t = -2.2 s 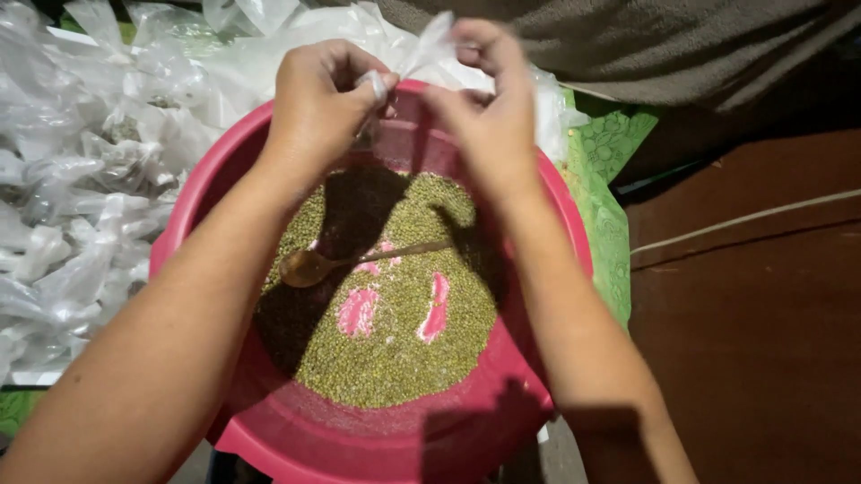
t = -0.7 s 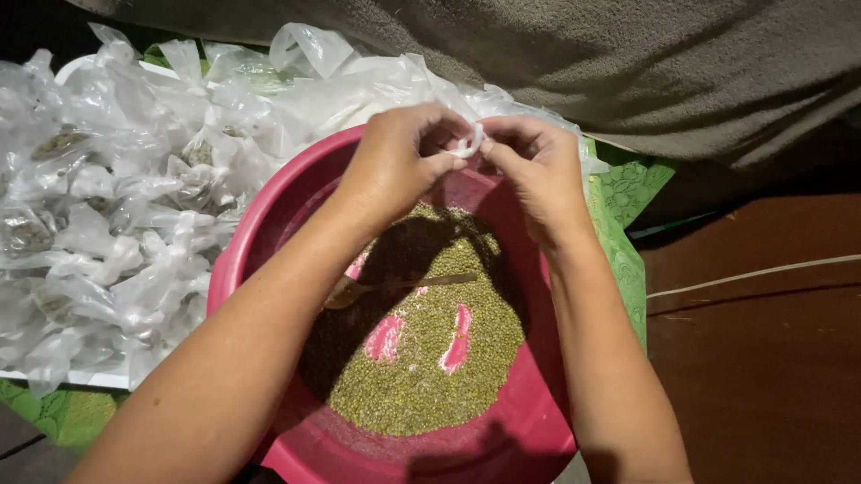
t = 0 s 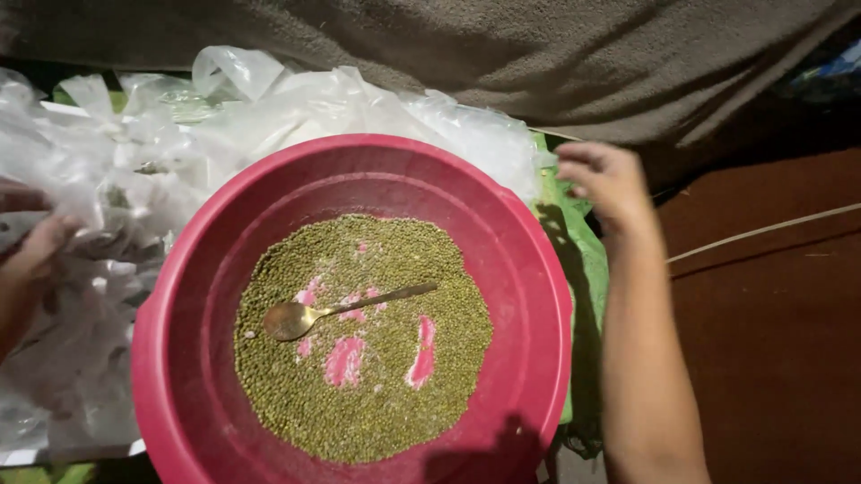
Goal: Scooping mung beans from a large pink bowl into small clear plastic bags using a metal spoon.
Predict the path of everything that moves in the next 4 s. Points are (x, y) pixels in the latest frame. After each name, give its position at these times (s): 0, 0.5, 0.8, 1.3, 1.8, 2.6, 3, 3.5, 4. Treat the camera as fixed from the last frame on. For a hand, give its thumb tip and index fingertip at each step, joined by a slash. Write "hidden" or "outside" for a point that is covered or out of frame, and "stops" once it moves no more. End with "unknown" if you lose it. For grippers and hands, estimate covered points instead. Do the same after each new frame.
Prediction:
gold metal spoon: (343, 308) (343, 308) (343, 308) (343, 308) (330, 270) (514, 232) (548, 209) (540, 211) (487, 322)
small clear plastic bag: hidden (496, 141) (518, 105) (388, 99) (355, 138) (401, 189) (436, 210) (429, 187) (420, 224)
left hand: (65, 203)/(50, 195) (109, 243)/(94, 192) (149, 194)/(98, 115) (392, 120)/(380, 127) (363, 155)/(338, 137) (400, 211)/(403, 176) (433, 231)/(440, 193) (422, 207)/(433, 144) (401, 248)/(433, 200)
right hand: (560, 168)/(559, 148) (531, 142)/(536, 145) (558, 89)/(575, 86) (439, 149)/(433, 143) (364, 278)/(366, 284) (562, 239)/(538, 232) (594, 218)/(575, 209) (586, 225)/(581, 224) (512, 313)/(508, 310)

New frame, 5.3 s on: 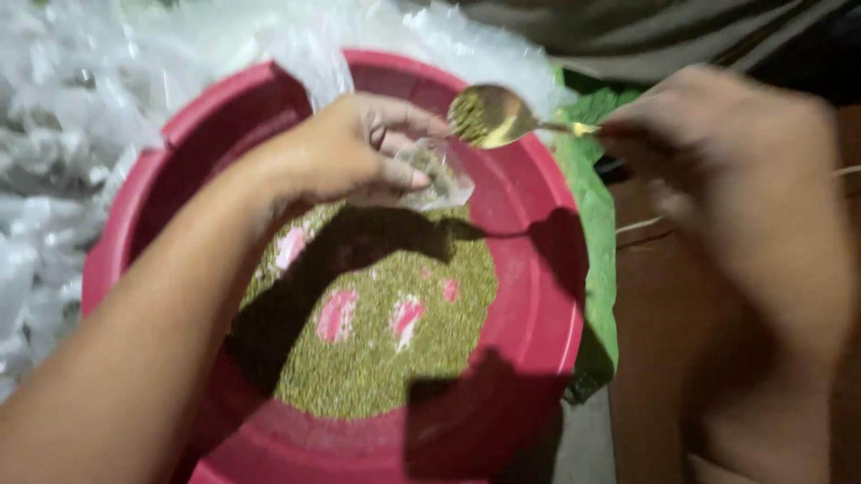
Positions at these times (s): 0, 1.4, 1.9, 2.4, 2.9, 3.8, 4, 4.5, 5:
gold metal spoon: (552, 126) (341, 293) stops
small clear plastic bag: (428, 175) (401, 213) (411, 214) (464, 133) (501, 88) (392, 147) (401, 157) (384, 78) (406, 87)
left hand: (415, 186)/(447, 130) (415, 196)/(420, 153) (407, 193)/(438, 144) (467, 195)/(502, 177) (453, 138)/(443, 172) (397, 69)/(370, 71) (422, 94)/(418, 96) (398, 83)/(384, 62) (411, 93)/(404, 103)
right hand: (597, 144)/(599, 131) (469, 213)/(456, 210) (432, 221)/(423, 223) (544, 33)/(548, 26) (548, 13)/(528, 46) (428, 204)/(426, 196) (399, 145)/(391, 127) (390, 119)/(407, 84) (425, 100)/(430, 101)

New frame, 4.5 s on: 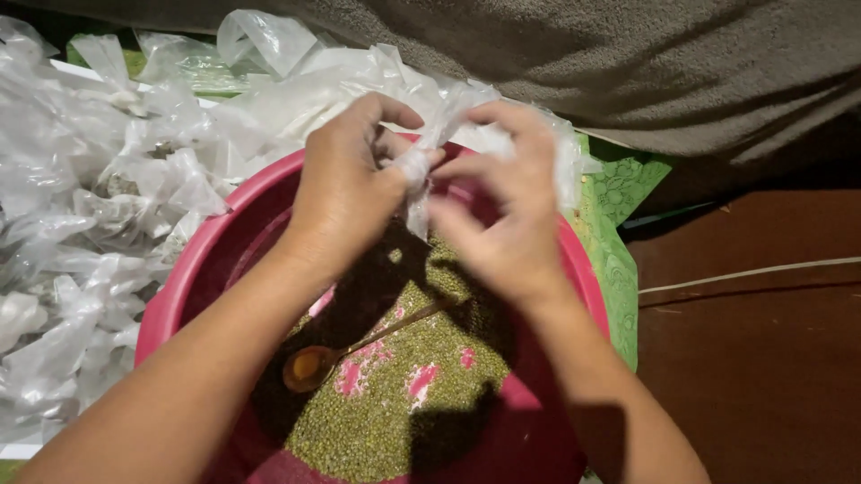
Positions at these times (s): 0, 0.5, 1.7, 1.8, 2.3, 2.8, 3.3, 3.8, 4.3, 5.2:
gold metal spoon: (363, 342) (363, 342) (363, 342) (363, 342) (363, 342) (363, 342) (371, 315) (361, 367) (398, 388) (553, 217)
small clear plastic bag: (424, 161) (443, 171) hidden hidden hidden hidden hidden hidden hidden hidden
small clear plastic bag: hidden hidden hidden (492, 116) (505, 151) (414, 195) (396, 198) (402, 212) (407, 219) (412, 252)
left hand: (436, 163)/(425, 146) (448, 176)/(441, 185) (227, 153)/(243, 180) (310, 169)/(322, 197) (509, 96)/(503, 115) (433, 161)/(432, 147) (416, 165)/(392, 167) (432, 192)/(407, 185) (435, 211)/(436, 200) (444, 243)/(457, 231)
right hand: (426, 199)/(445, 171) (460, 182)/(465, 185) (497, 131)/(505, 115) (499, 129)/(502, 134) (526, 163)/(529, 152) (423, 254)/(429, 258) (402, 307)/(403, 317) (384, 361)/(400, 378) (417, 385)/(419, 387) (587, 240)/(561, 219)

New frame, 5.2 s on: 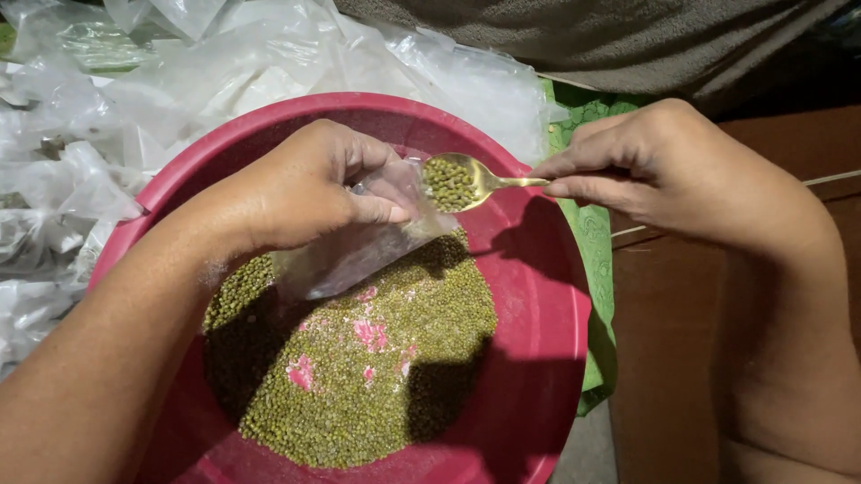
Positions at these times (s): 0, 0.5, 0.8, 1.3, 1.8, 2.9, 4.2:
gold metal spoon: (518, 181) (491, 166) (506, 168) (499, 155) (427, 259) (320, 322) (320, 322)
small clear plastic bag: (370, 235) (357, 243) (367, 241) (367, 236) (350, 208) (353, 192) (452, 113)
left hand: (404, 221)/(417, 206) (420, 211)/(399, 211) (419, 206)/(431, 171) (427, 216)/(435, 170) (399, 179)/(408, 125) (405, 159)/(404, 71) (408, 192)/(435, 194)
right hand: (556, 203)/(527, 182) (537, 186)/(520, 165) (555, 200)/(532, 169) (584, 174)/(546, 157) (429, 266)/(431, 268) (439, 183)/(439, 141) outside/(593, 13)

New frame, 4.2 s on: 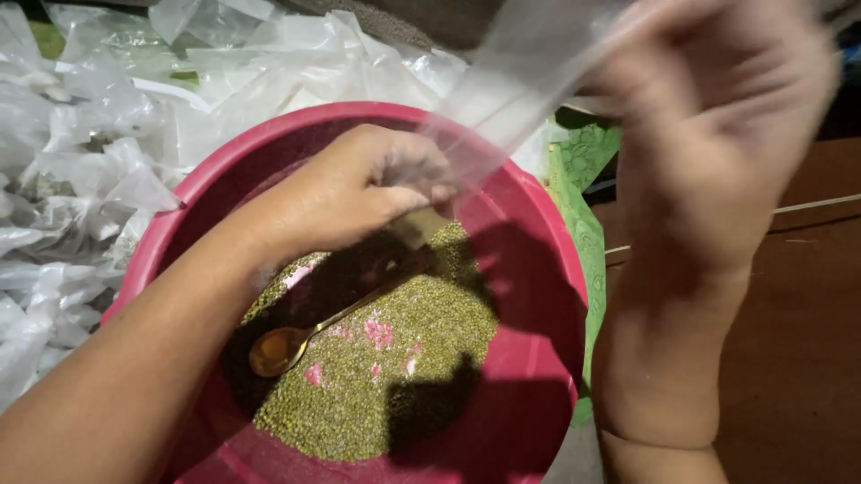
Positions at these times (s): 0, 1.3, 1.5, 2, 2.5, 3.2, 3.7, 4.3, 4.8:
small clear plastic bag: (478, 128) (363, 137) (405, 197) (395, 126) (352, 121) (412, 122) (403, 119) (417, 126) (424, 115)
left hand: (427, 198)/(452, 201) (366, 60)/(356, 49) (437, 162)/(435, 151) (402, 113)/(409, 108) (354, 50)/(357, 34) (409, 119)/(409, 119) (402, 116)/(404, 114) (413, 113)/(416, 136) (426, 127)/(427, 133)
right hand: (592, 30)/(613, 50) (373, 190)/(364, 175) (386, 162)/(361, 122) (393, 146)/(392, 114) (364, 159)/(375, 192) (466, 106)/(478, 101) (397, 148)/(406, 134) (415, 132)/(424, 131) (426, 129)/(423, 118)

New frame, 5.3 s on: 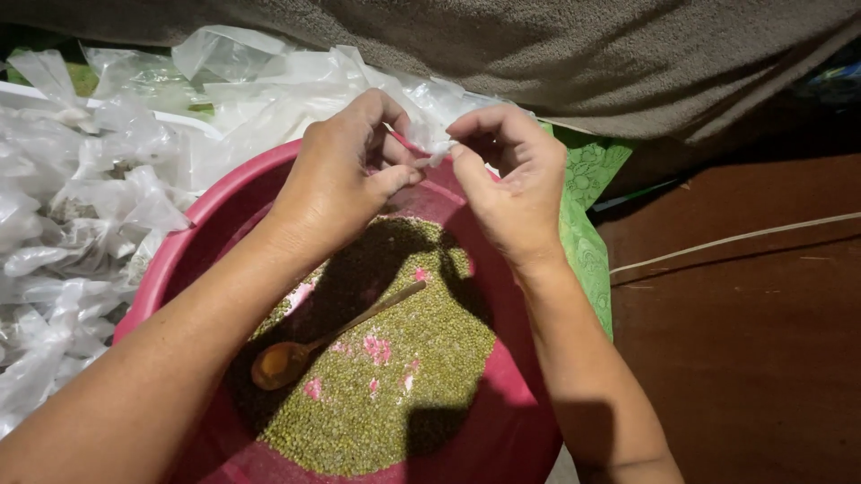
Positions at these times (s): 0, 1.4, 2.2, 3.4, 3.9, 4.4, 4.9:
gold metal spoon: (338, 332) (338, 332) (338, 332) (386, 332) (486, 322) (581, 181) (569, 168)
small clear plastic bag: (433, 151) hidden hidden outside stops
small clear plastic bag: hidden hidden (521, 136) (395, 147) (407, 154) (396, 195) (394, 197)
left hand: (416, 175)/(408, 145) (282, 110)/(246, 34) (446, 197)/(420, 90) (400, 138)/(383, 128) (404, 135)/(398, 118) (431, 179)/(429, 146) (416, 178)/(437, 114)
right hand: (456, 146)/(454, 135) (508, 173)/(510, 165) (522, 89)/(524, 90) (400, 306)/(405, 325) (499, 324)/(489, 327) (612, 190)/(591, 182) (599, 173)/(583, 170)

